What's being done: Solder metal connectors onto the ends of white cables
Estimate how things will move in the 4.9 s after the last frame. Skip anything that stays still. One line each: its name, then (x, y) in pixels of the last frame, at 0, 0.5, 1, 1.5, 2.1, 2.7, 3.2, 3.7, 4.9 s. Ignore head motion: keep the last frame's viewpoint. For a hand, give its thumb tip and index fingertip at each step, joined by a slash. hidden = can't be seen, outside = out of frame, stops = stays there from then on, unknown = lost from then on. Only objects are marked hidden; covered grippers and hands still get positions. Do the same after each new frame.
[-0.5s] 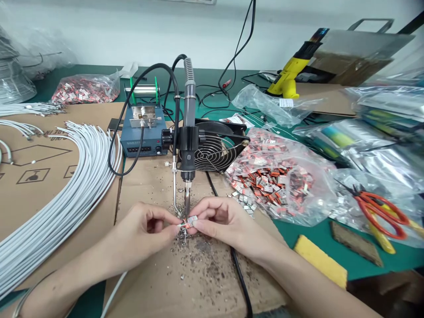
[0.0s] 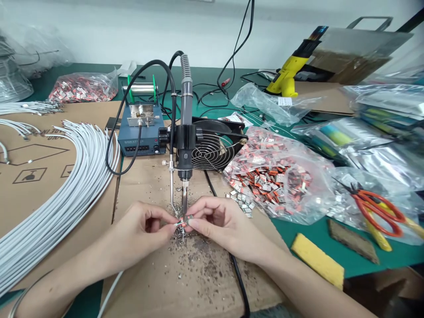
white cable: (114, 284) (113, 286) (112, 288) (113, 288) (111, 290) (109, 295) (110, 293) (109, 293) (113, 283)
left hand: (180, 226)/(178, 231) (179, 224)/(176, 231) (179, 223)/(174, 235) (179, 226)/(174, 236) (176, 225)/(170, 234) (178, 228)/(175, 236) (174, 225)/(171, 234) (177, 228)/(174, 237) (172, 224)/(171, 230)
right hand: (184, 222)/(185, 219) (182, 221)/(185, 217) (186, 225)/(187, 220) (187, 224)/(189, 221) (184, 225)/(186, 219) (186, 226)/(186, 221) (184, 223)/(185, 219) (187, 225)/(187, 221) (178, 232)/(184, 221)

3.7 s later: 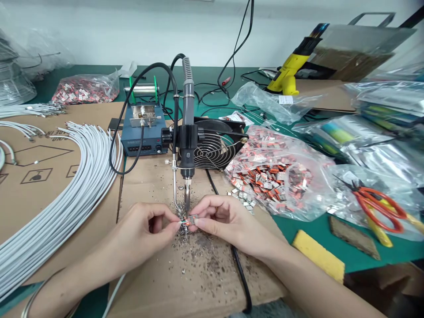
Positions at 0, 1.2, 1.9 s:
white cable: (117, 287) (119, 279) (114, 289)
right hand: (190, 222)/(190, 218) (182, 229)/(188, 219) (191, 220)/(189, 217)

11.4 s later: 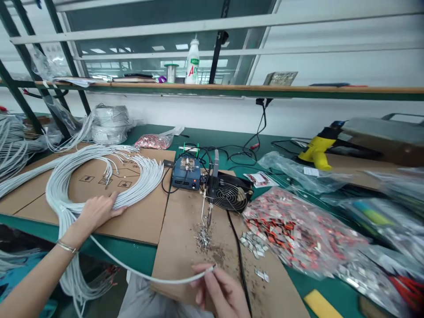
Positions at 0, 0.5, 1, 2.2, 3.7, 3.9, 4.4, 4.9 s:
white cable: (136, 273) (138, 273) (135, 282) (113, 316) (184, 256) (187, 260) (185, 259) (190, 266)
left hand: (124, 204)/(114, 199) (198, 299)/(205, 265) (197, 302)/(209, 303) outside (190, 265)/(182, 256) (194, 269)/(185, 266) (191, 275)/(180, 261) (193, 263)/(179, 277)
right hand: (204, 266)/(190, 269) (204, 273)/(197, 278) (207, 295)/(209, 300) outside (287, 267)/(272, 259) (267, 229)/(268, 230) (262, 227)/(262, 220) (267, 262)/(257, 261)

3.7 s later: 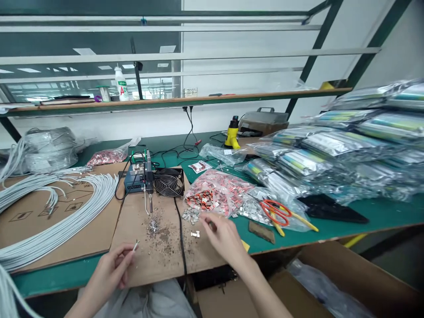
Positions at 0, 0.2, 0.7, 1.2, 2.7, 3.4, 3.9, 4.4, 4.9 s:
white cable: (134, 247) (137, 250) (136, 250) (138, 252) (115, 245) (117, 242) (118, 240) (120, 238) (115, 243)
left hand: (136, 250)/(136, 250) (140, 252)/(138, 257) (138, 259)/(134, 256) (138, 248)/(130, 267) (153, 217)/(153, 226) (154, 216)/(153, 226) (154, 217)/(153, 225) (154, 216)/(153, 224) (155, 220)/(154, 229)
right hand: (202, 220)/(198, 220) (196, 201)/(199, 202) (195, 201)/(196, 197) (191, 222)/(188, 226) (154, 214)/(158, 220) (155, 214)/(158, 218) (156, 213)/(158, 216) (156, 214)/(157, 215) (156, 218)/(156, 217)

